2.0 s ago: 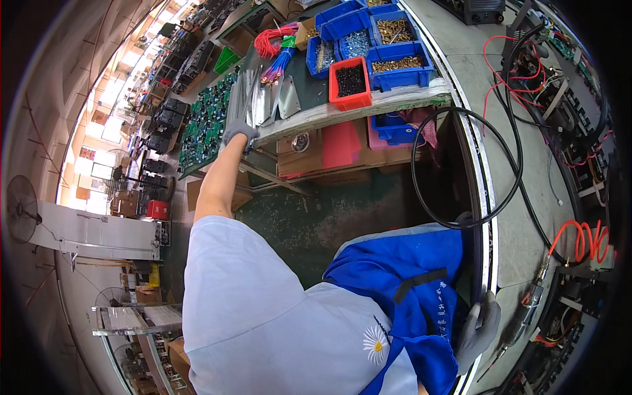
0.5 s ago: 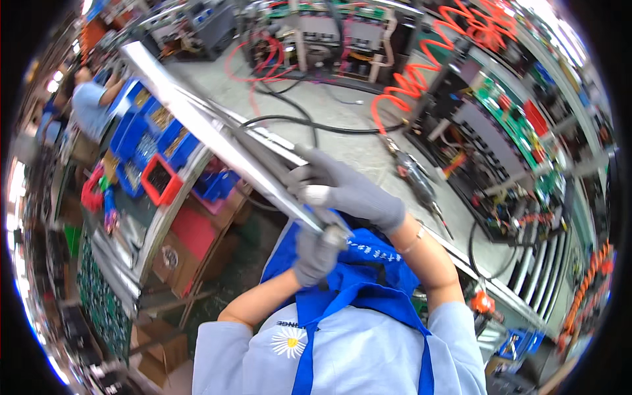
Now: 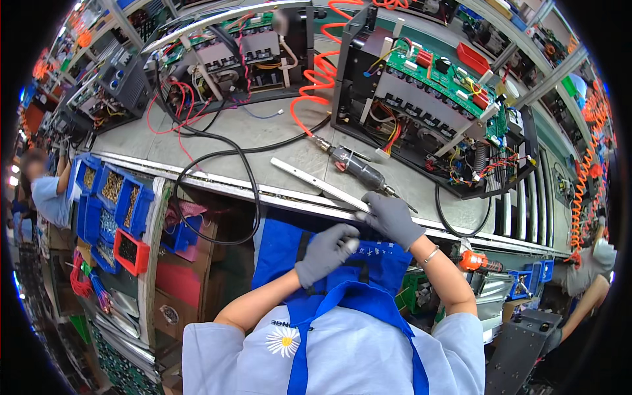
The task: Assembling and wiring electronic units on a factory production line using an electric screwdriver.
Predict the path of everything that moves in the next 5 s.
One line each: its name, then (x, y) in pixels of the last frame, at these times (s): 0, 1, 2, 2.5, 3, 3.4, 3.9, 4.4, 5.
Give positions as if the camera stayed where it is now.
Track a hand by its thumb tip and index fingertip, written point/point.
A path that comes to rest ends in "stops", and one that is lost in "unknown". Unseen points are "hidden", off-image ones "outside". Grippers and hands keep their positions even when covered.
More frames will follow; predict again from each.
long silver metal bar: (318, 184) (344, 182) (344, 186) (343, 187) (361, 173) (482, 91) (441, 91) (447, 96) (439, 93)
long silver metal bar: (322, 188) (349, 185) (352, 190) stops
left hand: (357, 244)/(355, 234) (321, 126)/(315, 126) (306, 188)/(318, 174) (308, 181)/(321, 169) (321, 163)/(344, 150) (477, 85)/(492, 81) (432, 79)/(442, 69) (425, 80)/(433, 71) (415, 102)/(430, 74)
right hand: (360, 217)/(367, 201) (362, 195)/(367, 185) (363, 198)/(367, 190) (364, 207)/(370, 192) (395, 188)/(399, 176) (527, 146)/(530, 129) (494, 118)/(490, 100) (471, 141)/(478, 130) (435, 214)/(438, 201)

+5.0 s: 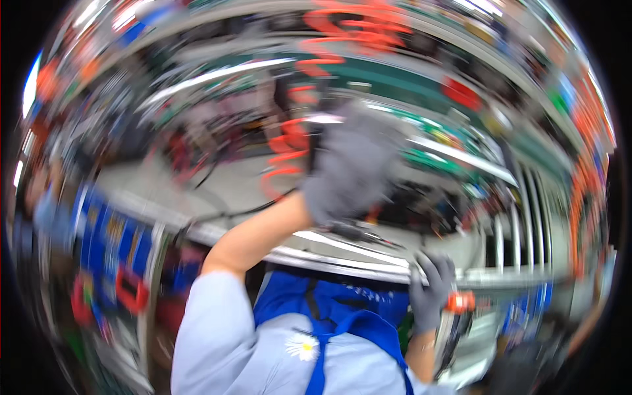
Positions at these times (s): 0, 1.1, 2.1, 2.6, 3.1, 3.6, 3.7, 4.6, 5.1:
left hand: (393, 169)/(408, 140) (129, 216)/(130, 211) (121, 220)/(113, 217) (119, 204)/(120, 208) (213, 210)/(226, 201) (341, 233)/(356, 236) (333, 237)/(347, 233) (315, 257)/(327, 252) (323, 261)/(334, 262)
right hand: (417, 269)/(420, 257) (313, 249)/(314, 231) (317, 255)/(317, 238) (318, 251)/(320, 234) (293, 247)/(292, 228) (361, 242)/(363, 228) (377, 204)/(382, 189) (384, 114)/(390, 102) (385, 116)/(391, 103)

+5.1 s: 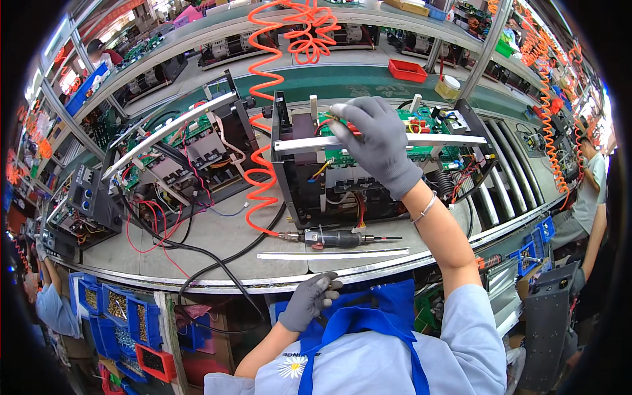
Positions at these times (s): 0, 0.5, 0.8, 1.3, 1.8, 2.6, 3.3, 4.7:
long silver metal bar: (385, 140) (385, 140) (385, 140) (380, 141) (388, 140) (398, 139) (385, 137) (376, 134)
left hand: (323, 279)/(334, 275) (318, 274)/(331, 274) (316, 272)/(331, 274) (313, 270)/(329, 280) (351, 228)/(354, 220) (425, 143)/(439, 121) (423, 141)/(436, 123) (277, 251)/(254, 232)
right hand: (336, 126)/(337, 112) (331, 165)/(339, 156) (332, 166)/(331, 153) (324, 153)/(336, 134) (365, 222)/(367, 191) (435, 158)/(439, 152) (435, 150)/(444, 145) (339, 256)/(333, 223)

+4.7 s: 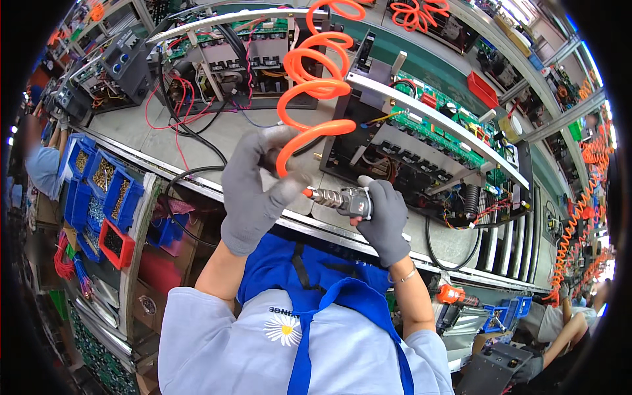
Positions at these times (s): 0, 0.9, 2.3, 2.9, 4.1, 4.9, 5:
pneumatic screwdriver with orange hose: (355, 202) (391, 224) (358, 245) (506, 302) (521, 265) (526, 200) (524, 191)
left hand: (306, 172)/(289, 144) (297, 208)/(277, 160) (100, 227)/(100, 235) (331, 196)/(343, 196) (380, 146)/(378, 124) (389, 117)/(378, 110) (389, 114)/(379, 108)
right hand: (350, 215)/(361, 179) (362, 226)/(370, 208) (338, 245)/(357, 218) (466, 289)/(507, 261) (528, 292)/(561, 261) (528, 193)/(560, 153) (527, 177)/(552, 136)

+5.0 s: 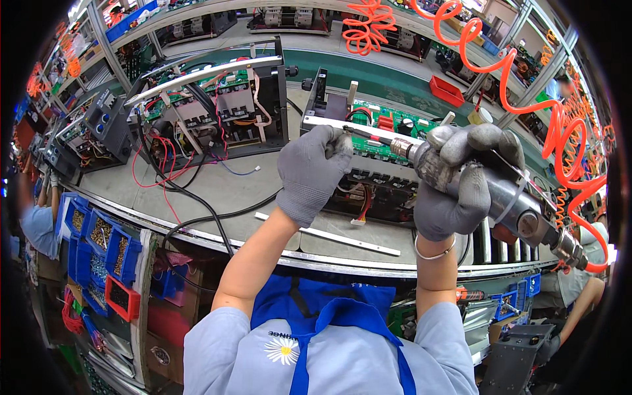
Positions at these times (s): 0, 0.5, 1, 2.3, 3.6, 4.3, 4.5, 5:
pneumatic screwdriver with orange hose: (479, 188) (475, 134) (460, 92) (391, 15) (324, 26) stops
yellow ground wire with blue terminal: (343, 141) (343, 141) (330, 134) (328, 132) (334, 135) (336, 132) (329, 125) (332, 134)
left hand: (349, 145)/(339, 141) (313, 143)/(309, 113) (313, 140)/(307, 118) (322, 136)/(308, 123) (325, 137)/(314, 125) (335, 140)/(318, 107) (352, 141)/(297, 83) (349, 139)/(299, 91)
right hand: (478, 174)/(497, 127) (465, 121)/(485, 70) (454, 87)/(460, 32) (366, 13)/outside outside/(295, 3) outside/(300, 4) outside/(303, 3) outside/(303, 1)

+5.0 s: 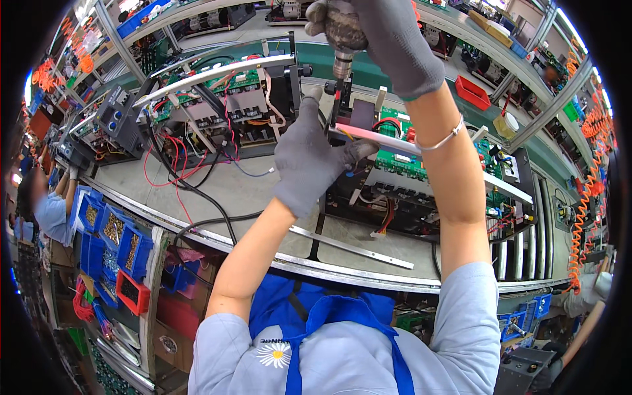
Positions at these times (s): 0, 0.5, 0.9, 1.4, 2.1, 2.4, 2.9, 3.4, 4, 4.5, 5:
pneumatic screwdriver with orange hose: (346, 25) (519, 305) (487, 364) (478, 333) (369, 298) (350, 284) (355, 282) (347, 285) (381, 305) (382, 304) (430, 310)
left hand: (370, 150)/(317, 94) (312, 239)/(324, 228) (386, 253)/(390, 255) (373, 254)/(377, 260) (334, 259)/(351, 262) (324, 253)/(328, 255) (271, 238)/(265, 226) (113, 235)/(116, 241) (113, 245)/(110, 246) (106, 245)/(104, 248) (156, 191)/(163, 177)
right hand: outside (498, 326)/(536, 291) (461, 371)/(501, 352) (468, 342)/(502, 307) (357, 288)/(368, 252) (360, 294)/(342, 283) (371, 298)/(348, 274) (359, 304)/(341, 285) (378, 330)/(359, 284) (382, 328)/(362, 281) (434, 336)/(411, 284)

